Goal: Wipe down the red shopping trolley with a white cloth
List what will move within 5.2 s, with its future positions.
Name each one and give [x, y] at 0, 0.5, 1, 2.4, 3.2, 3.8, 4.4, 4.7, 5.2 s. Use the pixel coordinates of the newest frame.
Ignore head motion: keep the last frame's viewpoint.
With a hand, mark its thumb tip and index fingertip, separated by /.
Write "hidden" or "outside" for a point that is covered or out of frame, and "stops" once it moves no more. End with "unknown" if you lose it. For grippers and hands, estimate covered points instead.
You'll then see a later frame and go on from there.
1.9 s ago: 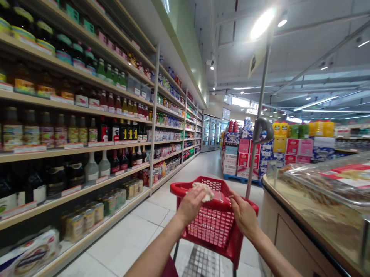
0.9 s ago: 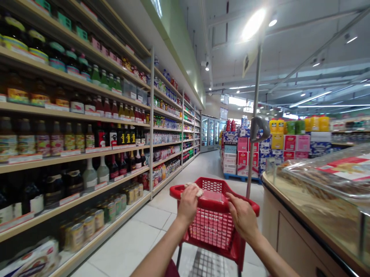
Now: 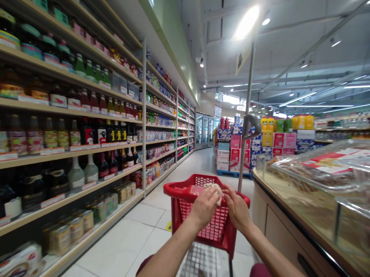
red shopping trolley: [207, 217] [207, 215] [205, 214] [213, 210] [210, 209] stops
white cloth: [216, 192] [207, 192] [188, 187] [203, 185] [210, 183] [229, 187] [218, 186] [230, 188] [226, 189]
left hand: [210, 200]/[214, 194] [202, 197]/[207, 191] [195, 190]/[200, 187] [204, 192]/[209, 187] [208, 206]/[206, 185] [207, 201]/[206, 186] stops
right hand: [227, 195]/[224, 184] [227, 196]/[225, 183] [229, 197]/[228, 183] [237, 193]/[235, 182] [208, 198]/[206, 182] [230, 195]/[226, 190] [227, 197]/[218, 191] [233, 196]/[226, 193] [223, 204]/[219, 192]

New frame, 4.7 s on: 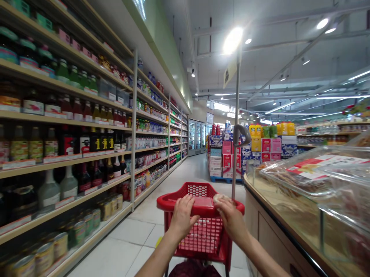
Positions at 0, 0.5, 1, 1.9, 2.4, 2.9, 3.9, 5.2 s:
white cloth: [220, 199] [215, 201] [232, 199] [233, 196] [231, 202] [226, 202] [215, 196] [196, 197]
left hand: [195, 215]/[195, 199] [193, 216]/[194, 199] [196, 217]/[196, 200] [196, 217]/[195, 199] [196, 216]/[196, 199] [193, 215]/[193, 199] [189, 211]/[186, 199] [189, 208]/[187, 199]
right hand: [223, 208]/[216, 205] [213, 218]/[209, 204] [237, 202]/[231, 199] [234, 199]/[231, 192] [235, 203]/[230, 200] [225, 211]/[221, 203] [215, 209]/[211, 199] [204, 206]/[198, 198]

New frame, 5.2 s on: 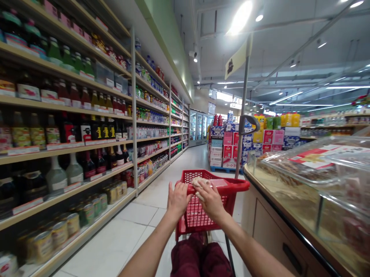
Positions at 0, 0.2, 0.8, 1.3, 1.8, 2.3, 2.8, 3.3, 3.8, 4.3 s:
white cloth: [198, 184] [223, 179] [208, 180] [221, 178] [209, 181] [220, 181] [226, 181] [225, 183] [204, 181] [203, 183]
left hand: [191, 193]/[189, 186] [191, 193]/[189, 185] [188, 192]/[187, 184] [191, 197]/[191, 183] [192, 200]/[194, 184] [190, 202]/[192, 185] [188, 203]/[191, 185] [189, 205]/[190, 185] [187, 206]/[189, 185] [185, 206]/[188, 185]
right hand: [206, 192]/[200, 184] [217, 186]/[213, 179] [211, 190]/[207, 182] [216, 186]/[213, 179] [216, 190]/[211, 182] [221, 190]/[217, 181] [221, 188]/[217, 179] [222, 191]/[219, 182] [208, 192]/[204, 182] [207, 193]/[203, 183]

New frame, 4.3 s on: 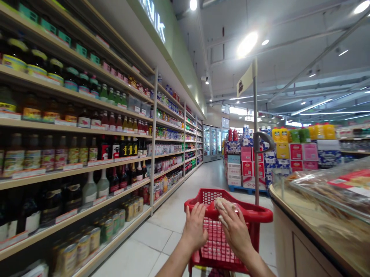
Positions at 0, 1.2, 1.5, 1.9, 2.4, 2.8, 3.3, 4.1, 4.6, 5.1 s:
white cloth: [222, 205] [217, 203] [223, 204] [216, 209] [205, 208] [209, 211] [206, 210] [228, 211] [220, 211] [218, 210]
left hand: [204, 232]/[206, 207] [202, 233]/[206, 208] [201, 232]/[205, 208] [211, 209]/[212, 200] [209, 207]/[211, 202] [211, 212]/[214, 205] [205, 206]/[210, 203] [221, 211]/[225, 209] [218, 212]/[222, 208] [218, 213]/[222, 207]
right hand: [227, 218]/[221, 206] [220, 212]/[215, 203] [226, 215]/[222, 205] [223, 216]/[220, 198] [244, 215]/[238, 202] [241, 213]/[237, 200] [237, 210]/[233, 201] [237, 216]/[234, 206] [239, 219]/[235, 210] [239, 221]/[236, 208]

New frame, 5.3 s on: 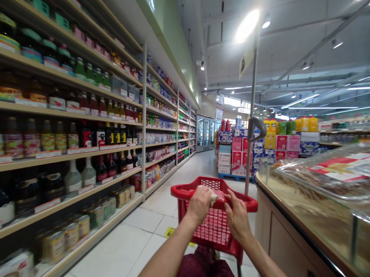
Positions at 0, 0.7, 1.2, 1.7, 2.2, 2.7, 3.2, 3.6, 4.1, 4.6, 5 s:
red shopping trolley: [212, 218] [215, 217] [218, 217] [219, 218] [219, 216] [219, 215] [215, 216] [212, 213] [208, 216] [211, 204] [206, 197]
white cloth: [211, 196] [188, 191] [202, 192] [204, 195] [199, 194] [217, 193] [220, 196] [222, 193] [223, 197] [212, 181] [224, 185]
left hand: [207, 196]/[211, 192] [195, 191]/[200, 189] [196, 190]/[200, 188] [200, 193]/[203, 190] [206, 191]/[210, 190] [214, 192]/[216, 185] [199, 199]/[196, 189] [199, 198]/[195, 188] [200, 202]/[194, 192] [200, 194]/[195, 193] [229, 202]/[227, 190]
right hand: [227, 204]/[228, 190] [231, 210]/[232, 195] [232, 208]/[234, 194] [234, 208]/[235, 194] [235, 208]/[235, 193] [231, 202]/[233, 186] [224, 201]/[220, 194] [227, 199]/[222, 191] [228, 199]/[226, 191] [213, 187]/[209, 181] [229, 184]/[226, 184]

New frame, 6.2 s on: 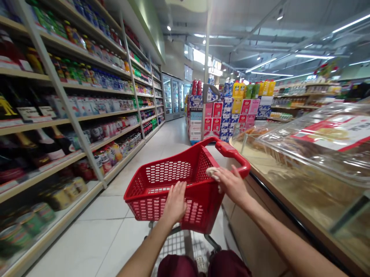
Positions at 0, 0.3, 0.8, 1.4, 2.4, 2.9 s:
red shopping trolley: [180, 189] [188, 193] [191, 193] [196, 194] [191, 188] [188, 189]
white cloth: [213, 174] [202, 185] [198, 188] [162, 206] [217, 169] [229, 180]
left hand: [183, 203]/[186, 185] [185, 211]/[187, 190] [173, 226]/[176, 201] [147, 240]/[149, 214] [176, 212]/[174, 192] [173, 213]/[174, 192]
right hand: [221, 179]/[215, 174] [216, 184]/[209, 179] [208, 194]/[200, 186] [173, 210]/[165, 202] [230, 172]/[225, 165] [236, 186]/[231, 178]

